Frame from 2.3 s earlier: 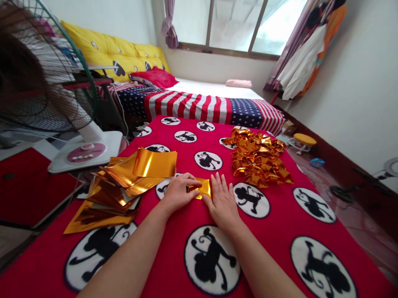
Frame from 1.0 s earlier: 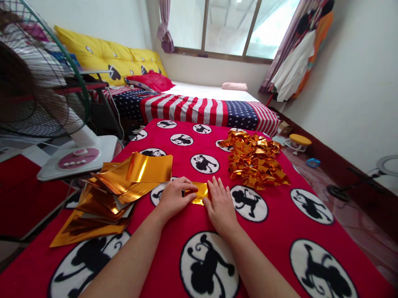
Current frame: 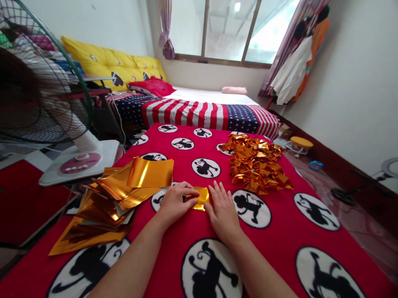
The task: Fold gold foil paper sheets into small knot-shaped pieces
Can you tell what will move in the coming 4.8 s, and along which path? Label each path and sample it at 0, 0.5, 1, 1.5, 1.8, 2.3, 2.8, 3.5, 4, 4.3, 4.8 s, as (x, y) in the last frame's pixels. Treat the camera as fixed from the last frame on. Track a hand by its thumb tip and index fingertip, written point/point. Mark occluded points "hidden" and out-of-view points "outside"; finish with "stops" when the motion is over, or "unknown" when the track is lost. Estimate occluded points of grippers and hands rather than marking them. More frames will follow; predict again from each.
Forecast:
gold foil paper sheet: (200, 198) (203, 198) (203, 198) (203, 198) (203, 198) (205, 194) (206, 182) (212, 183) (211, 183) (207, 180) (208, 184)
left hand: (197, 200)/(201, 196) (199, 203)/(201, 196) (199, 203)/(201, 186) (199, 204)/(197, 177) (199, 204)/(198, 177) (201, 196)/(198, 195) (207, 198)/(203, 194) (200, 192)/(197, 194) (204, 194)/(201, 191) (202, 190)/(199, 194) (201, 191)/(195, 200)
right hand: (208, 202)/(208, 186) (209, 201)/(221, 186) (214, 201)/(217, 197) (214, 197)/(224, 180) (210, 197)/(219, 178) (215, 190)/(220, 180) (214, 189)/(215, 196) (213, 190)/(216, 197) (214, 191)/(218, 199) (204, 194)/(207, 199) (222, 188)/(225, 202)

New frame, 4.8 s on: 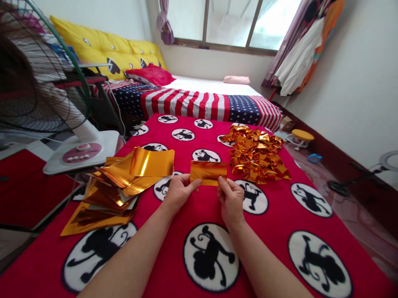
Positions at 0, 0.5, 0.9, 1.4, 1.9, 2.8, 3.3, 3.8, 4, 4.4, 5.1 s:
left hand: (202, 180)/(196, 188) (201, 182)/(201, 184) (201, 182)/(201, 182) (200, 182)/(201, 177) (191, 180)/(190, 163) (198, 180)/(195, 186) (198, 181)/(190, 163) (196, 171)/(192, 182) (196, 171)/(190, 184) (196, 173)/(193, 183) (196, 177)/(196, 178)
right hand: (222, 177)/(225, 190) (220, 178)/(226, 172) (221, 179)/(223, 175) (222, 179)/(227, 172) (223, 182)/(220, 179) (213, 180)/(218, 187) (213, 181)/(216, 183) (217, 175)/(216, 181) (217, 175)/(217, 185) (216, 177)/(217, 186) (215, 179)/(214, 180)

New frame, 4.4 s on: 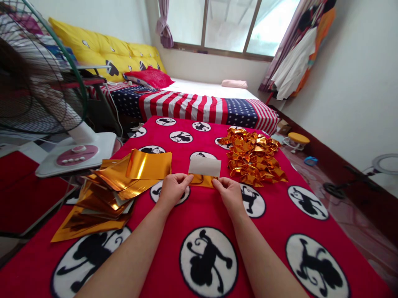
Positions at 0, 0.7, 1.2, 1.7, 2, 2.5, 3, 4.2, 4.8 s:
left hand: (194, 176)/(191, 186) (194, 180)/(193, 181) (193, 177)/(193, 182) (193, 176)/(193, 182) (193, 176)/(193, 183) (192, 176)/(192, 181) (191, 181)/(191, 184) (196, 185)/(195, 184) (192, 186)/(194, 184)
right hand: (214, 179)/(215, 188) (212, 182)/(211, 182) (213, 181)/(212, 182) (214, 181)/(212, 184) (214, 181)/(212, 184) (214, 181)/(212, 184) (213, 184)/(211, 185) (213, 186)/(207, 189) (204, 188)/(208, 187)

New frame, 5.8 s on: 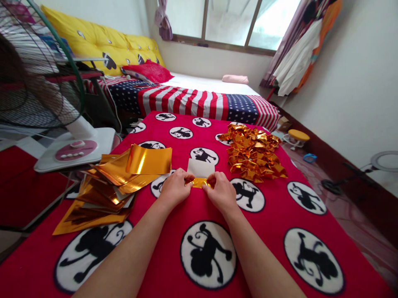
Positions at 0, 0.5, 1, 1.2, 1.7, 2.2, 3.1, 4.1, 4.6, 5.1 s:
left hand: (191, 183)/(195, 180) (191, 182)/(195, 180) (190, 183)/(196, 179) (190, 183)/(195, 180) (229, 210)/(224, 181) (199, 200)/(195, 179) (191, 188)/(186, 167) (204, 199)/(199, 178) (198, 197)/(198, 178) (197, 195)/(189, 168)
right hand: (205, 186)/(209, 182) (221, 185)/(214, 177) (199, 200)/(202, 180) (207, 200)/(211, 181) (205, 202)/(206, 182) (209, 199)/(212, 181) (197, 205)/(208, 181) (203, 201)/(207, 181) (201, 197)/(208, 180) unknown

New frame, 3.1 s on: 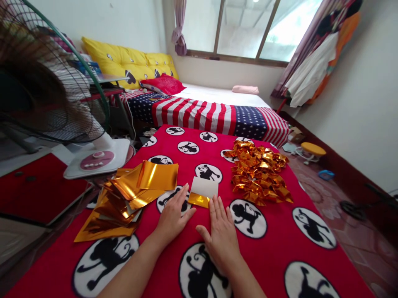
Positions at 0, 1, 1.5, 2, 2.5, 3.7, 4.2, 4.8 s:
gold foil paper sheet: (203, 192) (204, 193) (203, 193) (203, 194) (202, 195) (203, 208) stops
left hand: (193, 207)/(189, 185) (205, 219)/(201, 196) (199, 215)/(201, 197) (198, 214)/(192, 187) (193, 209)/(189, 184) (199, 193)/(201, 190) (202, 202)/(203, 193) (203, 201)/(203, 195)
right hand: (197, 224)/(210, 200) (204, 220)/(209, 200) (202, 216)/(210, 199) unknown

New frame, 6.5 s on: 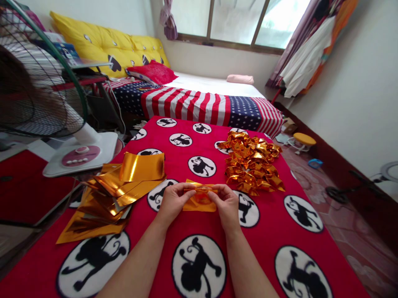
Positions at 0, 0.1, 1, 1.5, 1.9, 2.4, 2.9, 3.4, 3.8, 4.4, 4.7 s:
gold foil paper sheet: (200, 195) (200, 196) (200, 195) (200, 195) (200, 196) (199, 196) (202, 199) (200, 201) stops
left hand: (197, 191)/(196, 188) (196, 191)/(196, 188) (194, 190)/(193, 187) (194, 190)/(192, 184) (194, 190)/(192, 184) (193, 189)/(194, 188) (195, 190)/(195, 193) (201, 194)/(197, 190) (200, 194)/(201, 196) (200, 194)/(198, 194) (198, 192)/(194, 197)
right hand: (209, 191)/(212, 189) (209, 191)/(212, 188) (210, 191)/(212, 188) (210, 191)/(212, 188) (210, 192)/(212, 189) (213, 190)/(212, 191) (213, 191)/(212, 193) (213, 192)/(212, 194) (209, 193)/(211, 194) (210, 193)/(210, 198) (209, 194)/(208, 199)

